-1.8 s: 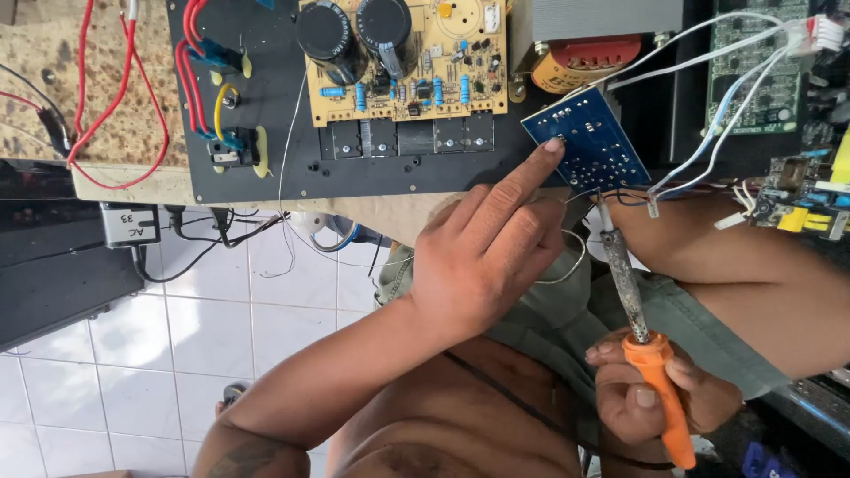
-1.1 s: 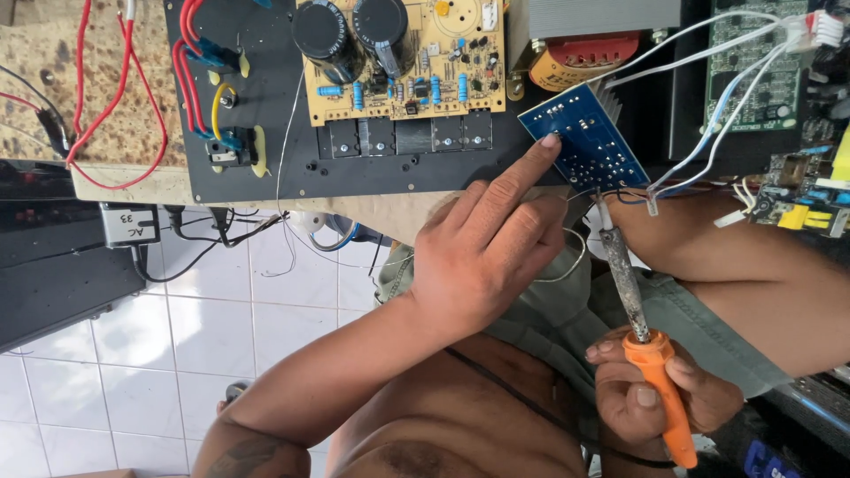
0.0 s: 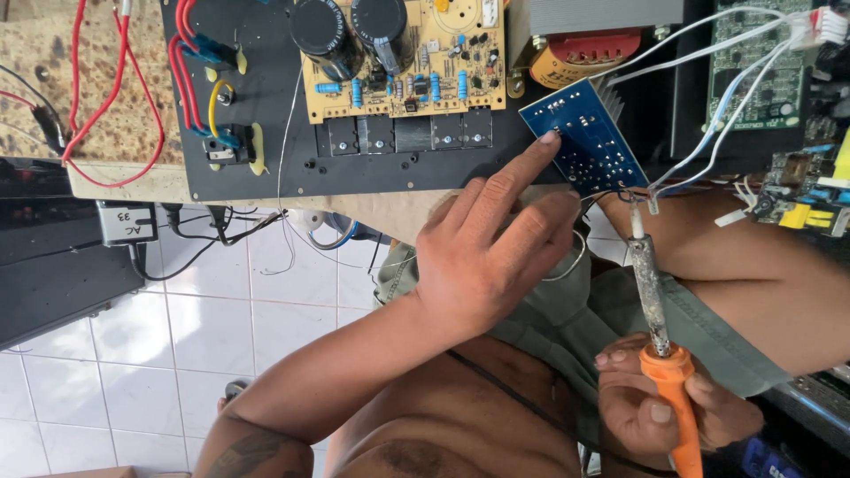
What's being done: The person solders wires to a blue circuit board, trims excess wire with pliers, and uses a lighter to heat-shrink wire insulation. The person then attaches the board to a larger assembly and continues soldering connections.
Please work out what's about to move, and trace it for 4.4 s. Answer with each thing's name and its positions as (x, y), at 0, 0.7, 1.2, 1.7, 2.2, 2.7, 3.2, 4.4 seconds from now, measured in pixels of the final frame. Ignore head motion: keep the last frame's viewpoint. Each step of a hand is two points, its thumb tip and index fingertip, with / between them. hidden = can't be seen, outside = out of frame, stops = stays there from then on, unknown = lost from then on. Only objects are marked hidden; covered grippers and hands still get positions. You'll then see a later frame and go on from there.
blue circuit board: (583, 135) (583, 137) (587, 134) (590, 134) (591, 133) (592, 134) (600, 129) (591, 141)
orange-handled soldering iron: (661, 348) (654, 343) (658, 340) (660, 339) (657, 338) (660, 338) (665, 336) (600, 292)
left hand: (542, 189)/(562, 209) (562, 183)/(567, 203) (565, 184)/(582, 195) (577, 181)/(585, 192) (580, 182)/(587, 190) (576, 175)/(591, 188) (583, 181)/(602, 186) (455, 466)/(500, 361)
right hand: (692, 372)/(617, 358) (682, 368)/(609, 350) (689, 365)/(618, 347) (688, 366)/(617, 347) (688, 363)/(617, 348) (693, 369)/(626, 346) (681, 385)/(693, 360) (536, 381)/(540, 341)

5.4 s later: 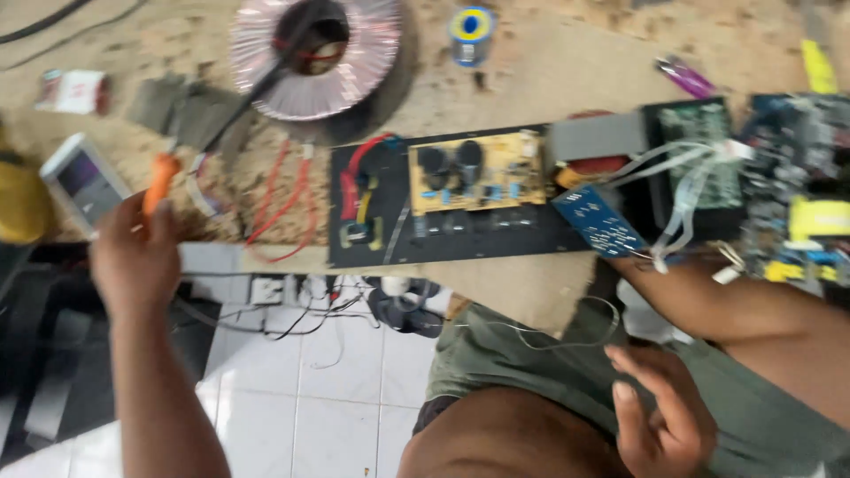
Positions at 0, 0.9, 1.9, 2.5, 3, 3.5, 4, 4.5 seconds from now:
orange-handled soldering iron: (167, 159) (189, 159) stops
left hand: (160, 207)/(154, 204) (607, 235)/(573, 181) (590, 253)/(575, 189) (605, 245)/(587, 187) (610, 234)/(589, 187) (611, 235)/(590, 188) stops
right hand: (627, 383)/(615, 353) (602, 269)/(610, 266) (607, 283)/(607, 263) (625, 276)/(614, 263) (637, 282)/(624, 266) (616, 297)/(617, 263) (630, 286)/(630, 243) (632, 270)/(623, 252)

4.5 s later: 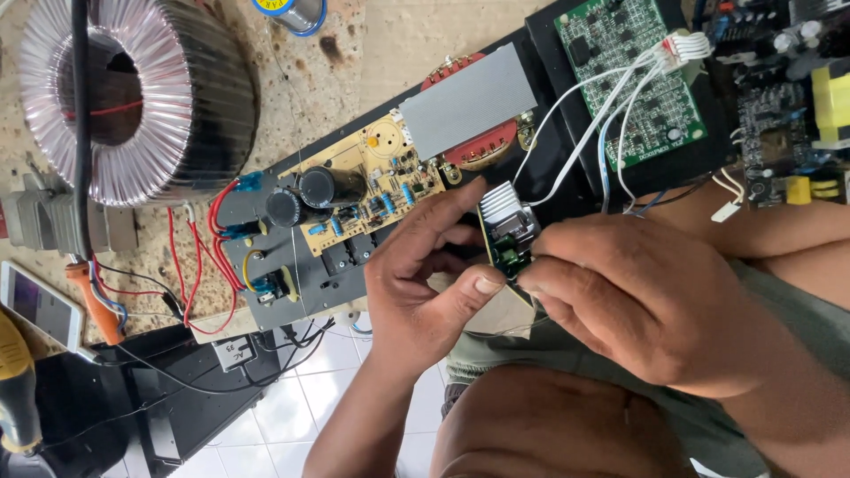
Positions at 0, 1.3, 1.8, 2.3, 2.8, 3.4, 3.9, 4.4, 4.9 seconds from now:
blue circuit board: (506, 234) (498, 245) (510, 237) (508, 236) (506, 240) (520, 226) (512, 207) (530, 204) (530, 200)
left hand: (497, 274)/(474, 188) (492, 289)/(485, 284) (497, 285)/(487, 287) (510, 284)/(504, 278) (552, 290)/(551, 290) (556, 293)/(549, 289) (528, 290)/(529, 280) (515, 337)/(516, 324) (50, 349)/(21, 337)
right hand: (546, 291)/(530, 267) (525, 309)/(527, 289) (539, 305)/(547, 281) (544, 292)/(541, 257) (575, 286)/(571, 261) (576, 271)/(562, 277) (555, 259)/(534, 258) (591, 281)/(585, 238) (676, 283)/(661, 254)

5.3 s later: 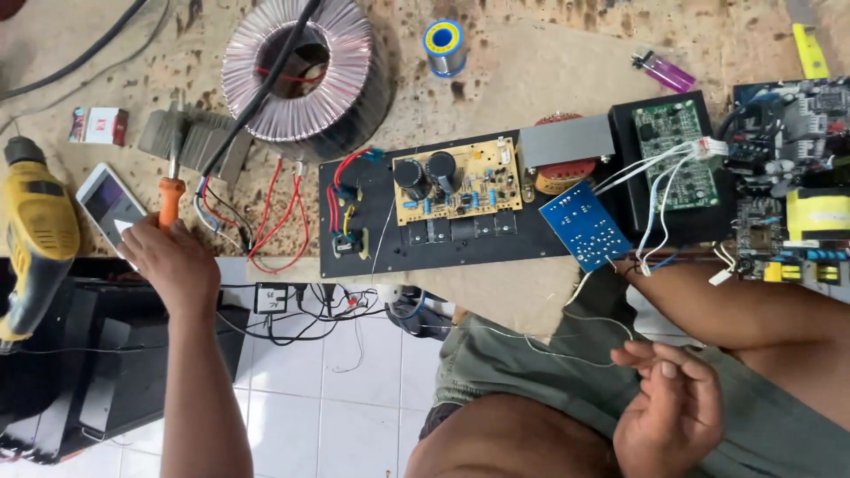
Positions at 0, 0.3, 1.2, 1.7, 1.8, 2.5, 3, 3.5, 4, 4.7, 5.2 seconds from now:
orange-handled soldering iron: (173, 179) (96, 232) (809, 460) (847, 451) (831, 418) (732, 375) (728, 371) (727, 368) (723, 345) (728, 366) (757, 386)
length of solder wire: (591, 362) (591, 362) (591, 362) (629, 347) (629, 344) (626, 332) (625, 333) (625, 332) (625, 330) (625, 329) (631, 326)
left hand: (169, 228)/(166, 225) (128, 294)/(127, 288) (498, 333)/(492, 325) (514, 335)/(518, 314) (533, 321)/(526, 296) (541, 293)/(537, 277) (544, 293)/(539, 274) (548, 292)/(543, 273) (557, 291)/(550, 272) (557, 290)/(553, 272) (547, 334)/(549, 315)
right hand: (664, 365)/(659, 349) (616, 391)/(604, 373) outside (757, 448)/outside (746, 456)/(764, 471) (756, 397)/(739, 438) (752, 393)/(735, 436) (758, 390)/(735, 430) (751, 381)/(727, 423) (752, 393)/(736, 430) (734, 417)/(731, 403)

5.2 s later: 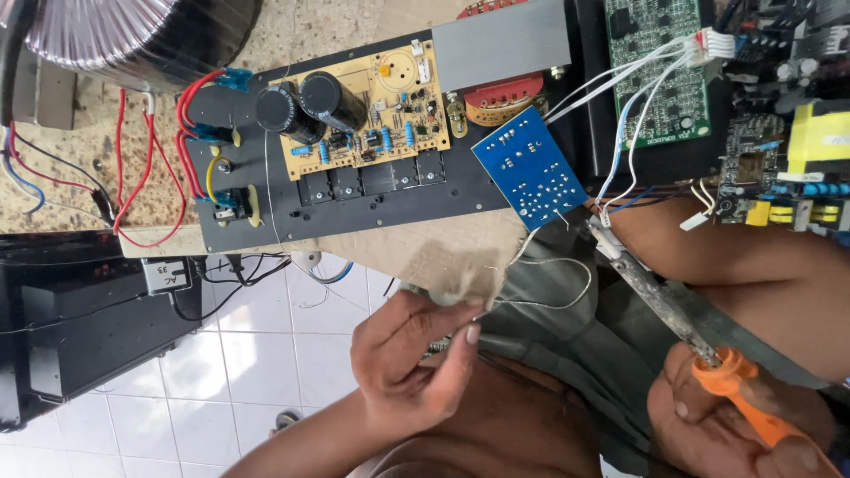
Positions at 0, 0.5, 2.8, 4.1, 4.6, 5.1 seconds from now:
orange-handled soldering iron: (715, 362) (480, 365) outside stops
left hand: (469, 324)/(472, 302) (396, 464)/(419, 378) (547, 245)/(538, 186) (545, 222)/(547, 175) (550, 223)/(552, 189) (545, 211)/(537, 216)
right hand: (683, 374)/(681, 358) (494, 440)/(464, 390) unknown

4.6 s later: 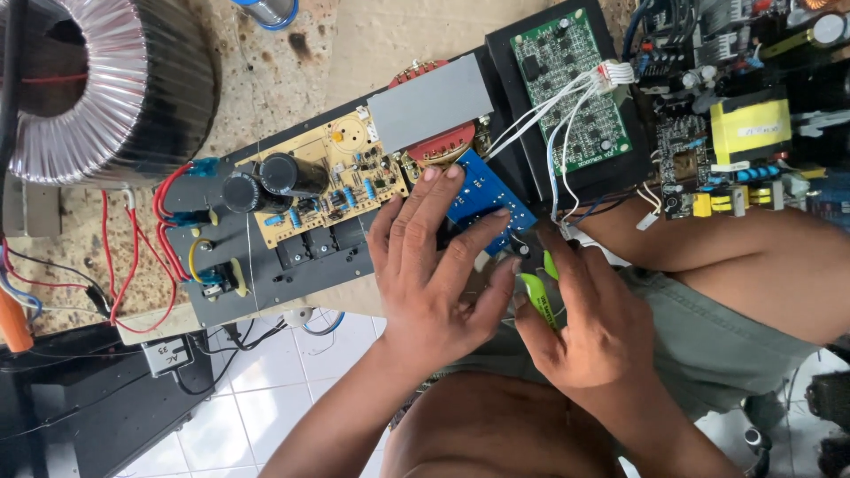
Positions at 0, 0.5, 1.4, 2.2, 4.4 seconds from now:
left hand: (509, 250)/(504, 219) (502, 240)/(498, 245) (497, 243)/(494, 244) (492, 253)/(494, 252) (454, 251)/(416, 198)
right hand: (525, 296)/(542, 229) (521, 294)/(545, 226) (527, 296)/(548, 227) (530, 306)/(548, 239) (610, 266)/(617, 235)

